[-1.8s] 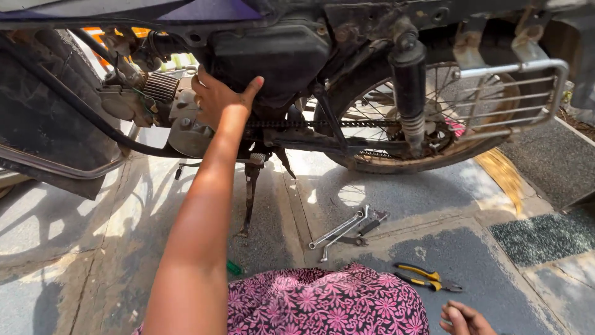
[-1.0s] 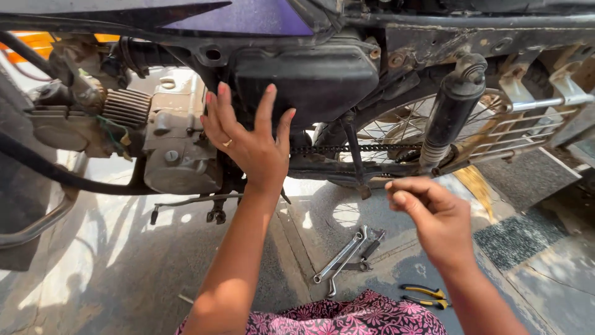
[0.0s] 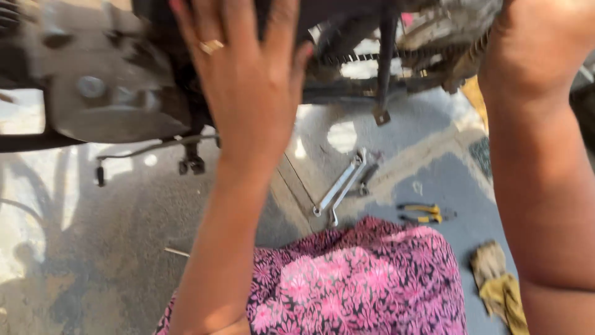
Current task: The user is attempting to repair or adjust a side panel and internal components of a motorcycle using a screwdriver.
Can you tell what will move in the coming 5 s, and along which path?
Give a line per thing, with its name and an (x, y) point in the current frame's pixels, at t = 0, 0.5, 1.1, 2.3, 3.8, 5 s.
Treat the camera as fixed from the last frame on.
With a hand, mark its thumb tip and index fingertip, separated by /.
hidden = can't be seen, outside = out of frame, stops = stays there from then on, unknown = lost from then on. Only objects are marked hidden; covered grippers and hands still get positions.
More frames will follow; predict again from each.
small metal cover screw: hidden hidden (560, 87) hidden outside hidden
left hand: (303, 40)/outside (277, 65)/(238, 96) (292, 71)/outside (304, 67)/outside (318, 71)/outside (298, 44)/outside
right hand: outside/(480, 6) (580, 77)/(586, 77) (571, 94)/(593, 85) outside outside outside

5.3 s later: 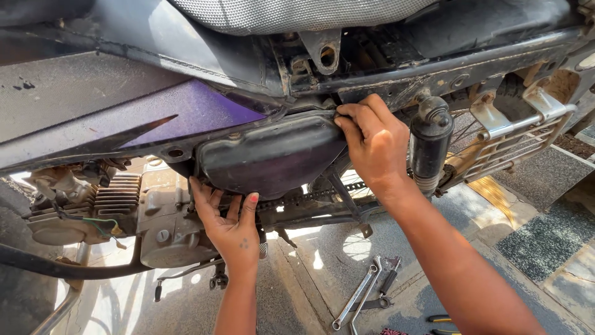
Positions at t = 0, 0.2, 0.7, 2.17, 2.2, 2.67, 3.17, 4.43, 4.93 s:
left hand: (256, 195)/(194, 179) (255, 194)/(195, 179) (250, 192)/(194, 177) (262, 183)/(190, 174) (261, 183)/(190, 175) (259, 184)/(196, 178) (272, 181)/(251, 165) (253, 162)/(234, 153) unknown
right hand: (339, 116)/(343, 109) (334, 118)/(339, 111) (331, 117)/(335, 111) (338, 122)/(334, 115) (339, 122)/(334, 114) (339, 118)/(346, 116) (327, 118)/(331, 116) outside outside

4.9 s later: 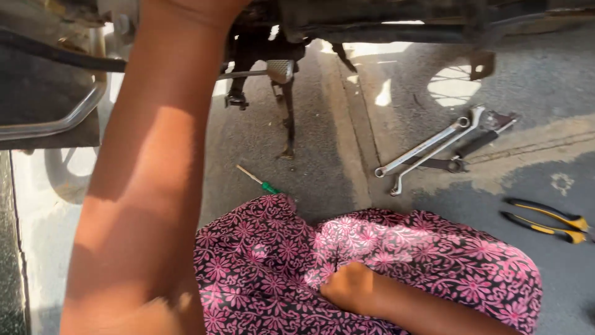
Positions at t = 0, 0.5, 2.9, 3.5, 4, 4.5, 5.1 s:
green-handled screwdriver: (261, 182) (261, 182) (261, 182) (261, 182) (261, 182) (265, 215) (256, 218)
small metal fastener: hidden hidden (310, 188) (359, 90) (468, 172) hidden hidden
right hand: (336, 299)/(338, 297) (333, 298)/(348, 298) (310, 189)/(307, 189) (368, 95)/(367, 91) (462, 166)/(464, 160) (289, 224)/(292, 215) (311, 195)/(318, 184)

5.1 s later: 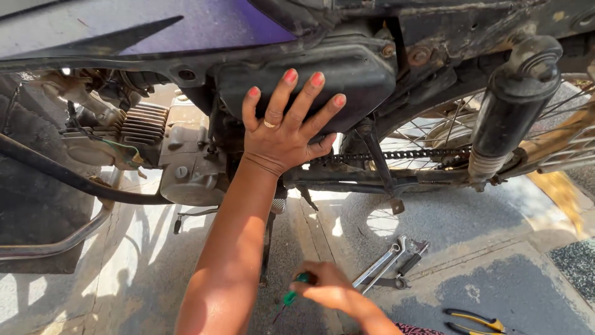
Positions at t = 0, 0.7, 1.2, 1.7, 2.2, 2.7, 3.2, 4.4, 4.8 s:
green-handled screwdriver: (292, 295) (508, 148) (483, 139) (465, 140) (416, 147) (410, 150) (415, 139) (416, 138) (381, 139)
small metal cover screw: (388, 50) (388, 50) (388, 51) (385, 52) (383, 49) (384, 47) (380, 46) stops
right hand: (297, 288)/(299, 279) (540, 214)/(584, 197) (506, 205)/(559, 186) (494, 201)/(553, 184) (442, 204)/(463, 211) (427, 222)/(457, 227) (465, 221)/(475, 223) (458, 206)/(496, 209) (433, 221)/(451, 225)

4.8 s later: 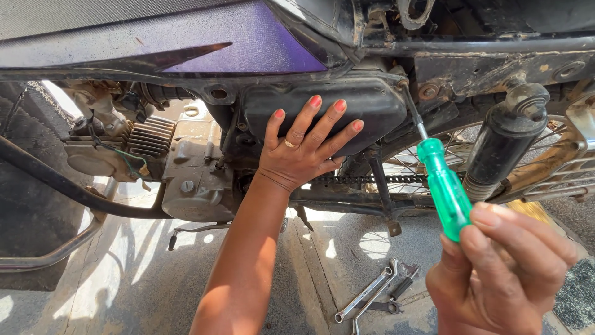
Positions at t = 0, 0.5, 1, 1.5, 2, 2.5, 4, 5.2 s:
green-handled screwdriver: (436, 167) (437, 169) (450, 166) (439, 165) (449, 164) (439, 166) (444, 160) (460, 162)
small metal cover screw: (402, 83) (403, 83) (403, 83) (403, 83) (402, 83) (401, 83) (425, 75) (447, 79)
left hand: (344, 153)/(357, 122) (348, 156)/(357, 123) (346, 152)/(357, 122) (346, 155)/(357, 123) (345, 154)/(357, 124) (345, 156)/(357, 123) (346, 148)/(363, 115) (366, 152)/(399, 73)
right hand: (453, 236)/(472, 241) (441, 236)/(464, 240) (468, 239)/(482, 240) (458, 232)/(464, 232) (467, 240)/(497, 242) (452, 234)/(468, 232) (450, 218)/(466, 224) (463, 225)/(486, 213)

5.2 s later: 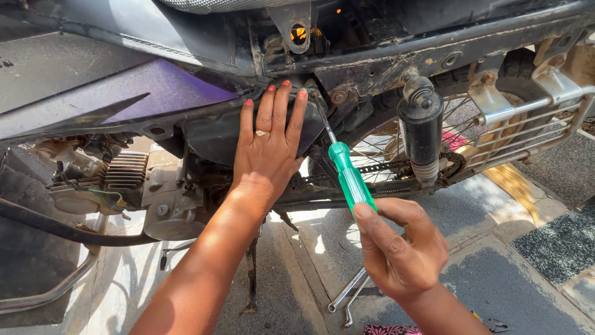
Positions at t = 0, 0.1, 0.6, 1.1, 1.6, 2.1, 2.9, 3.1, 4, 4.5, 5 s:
green-handled screwdriver: (343, 163) (341, 164) (351, 162) (338, 161) (331, 171) (346, 170) (387, 156) (403, 148) (417, 151) (401, 151) (386, 158)
small metal cover screw: (314, 97) (313, 99) (312, 96) (298, 100) (292, 97) (295, 100) (319, 96) (329, 92) (342, 90) (330, 94) (320, 93)
left hand: (302, 161)/(301, 91) (301, 160)/(300, 91) (300, 155)/(303, 90) (299, 157)/(301, 93) (308, 158)/(296, 104) (293, 159)/(296, 110) (298, 158)/(295, 112) (299, 156)/(294, 110) (304, 161)/(300, 110) stops
right hand: (361, 215)/(361, 203) (357, 217)/(355, 203) (357, 206)/(372, 189) (360, 196)/(359, 188) (363, 223)/(345, 213) (359, 223)/(382, 215) (417, 212)/(425, 217) (446, 204)/(446, 201) (451, 230)/(477, 211) (443, 206)/(448, 214) (414, 203)/(436, 207)

